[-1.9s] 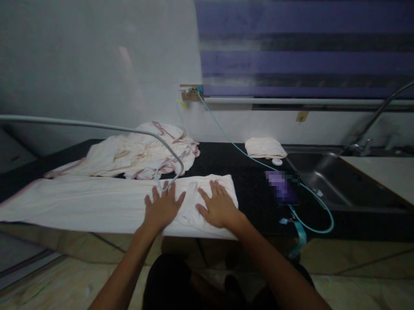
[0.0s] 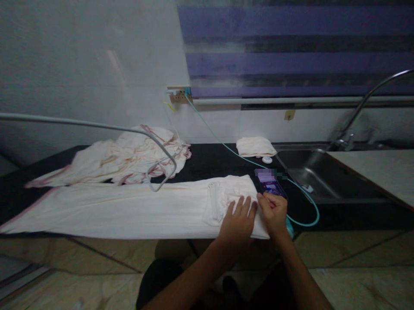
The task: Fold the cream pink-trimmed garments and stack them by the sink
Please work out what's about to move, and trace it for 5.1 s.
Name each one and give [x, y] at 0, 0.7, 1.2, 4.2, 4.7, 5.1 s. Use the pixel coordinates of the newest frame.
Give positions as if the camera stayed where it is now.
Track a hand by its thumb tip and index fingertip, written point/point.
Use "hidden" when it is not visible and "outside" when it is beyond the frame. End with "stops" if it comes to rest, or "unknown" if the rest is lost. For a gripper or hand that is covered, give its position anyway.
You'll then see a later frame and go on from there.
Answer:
left hand: [255, 239]/[255, 205] [230, 182]/[237, 184] [262, 204]/[253, 189] unknown
right hand: [258, 195]/[270, 212] [251, 192]/[256, 213] [239, 198]/[234, 186] [194, 186]/[214, 167] [195, 191]/[210, 175] [192, 199]/[204, 181]

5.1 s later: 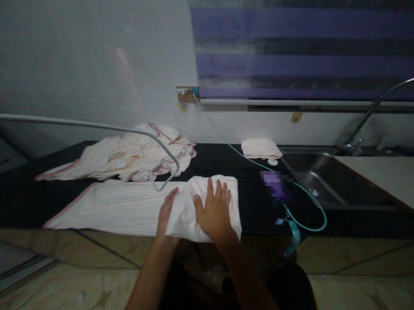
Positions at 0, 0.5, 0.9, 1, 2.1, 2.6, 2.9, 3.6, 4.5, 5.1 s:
cream pink-trimmed pants: [155, 208] [156, 208] [161, 209] [161, 209] [185, 207] stops
right hand: [198, 198]/[210, 181] [193, 211]/[203, 189] [197, 218]/[204, 189] [198, 218]/[205, 190] [227, 206]/[229, 192] [227, 205]/[229, 191] [226, 205]/[228, 191] [242, 200]/[240, 191] [259, 207]/[262, 196] [258, 203]/[266, 185]

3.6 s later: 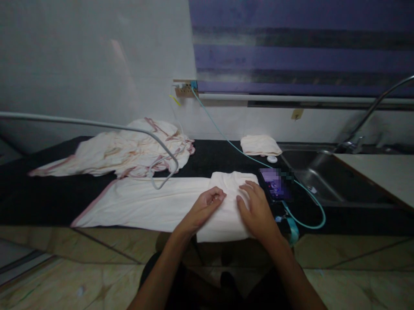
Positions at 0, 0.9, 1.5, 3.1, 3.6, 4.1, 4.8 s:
cream pink-trimmed pants: [181, 204] [181, 205] [181, 205] [164, 203] [177, 202] [164, 207] [185, 205]
right hand: [240, 198]/[239, 189] [257, 204]/[260, 194] [256, 201]/[265, 183] [172, 191]/[174, 174] [188, 227]/[195, 200] [189, 233]/[186, 200] [210, 237]/[213, 201]

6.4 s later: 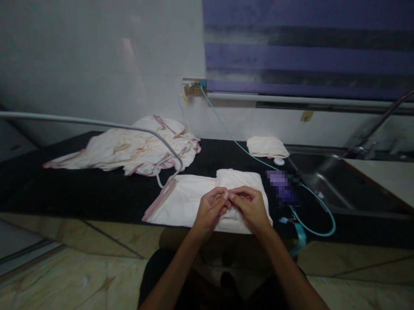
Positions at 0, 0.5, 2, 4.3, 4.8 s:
cream pink-trimmed pants: [197, 201] [197, 201] [205, 204] [225, 231] [226, 228]
left hand: [231, 195]/[229, 196] [233, 197]/[232, 196] [187, 205]/[186, 190] [212, 278]/[212, 289] unknown
right hand: [228, 195]/[228, 193] [236, 189]/[233, 186] [218, 200]/[225, 183] unknown

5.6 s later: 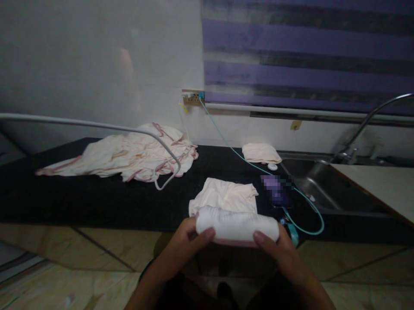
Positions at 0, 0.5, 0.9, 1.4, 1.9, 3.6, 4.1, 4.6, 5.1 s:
cream pink-trimmed pants: [230, 215] [233, 204] [228, 203] [225, 204] [224, 212] [222, 217] [223, 224] stops
left hand: [216, 232]/[212, 232] [230, 210]/[237, 198] [226, 212]/[227, 194] [229, 205]/[231, 192] [220, 205]/[227, 197] unknown
right hand: [254, 231]/[251, 222] [243, 202]/[234, 192] [224, 228]/[232, 190] [225, 238]/[226, 201] [226, 237]/[224, 210] [241, 196]/[234, 200] [239, 204]/[238, 196] [238, 201]/[236, 195] [238, 208]/[236, 206]

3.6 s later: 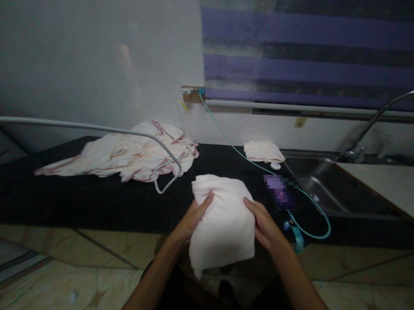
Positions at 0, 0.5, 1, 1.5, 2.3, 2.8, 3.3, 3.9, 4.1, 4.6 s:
cream pink-trimmed pants: [223, 221] [225, 230] [225, 228] [223, 231] [223, 228] [242, 215] [268, 141] [263, 146] [267, 145] [267, 145]
right hand: [244, 198]/[236, 201] [242, 207]/[241, 198] [240, 204]/[239, 196] [241, 211]/[238, 208] [240, 211]/[238, 214] [261, 200]/[257, 196] [280, 136]/[287, 133] [263, 146]/[266, 141] [249, 150]/[248, 149] [230, 167]/[228, 171]

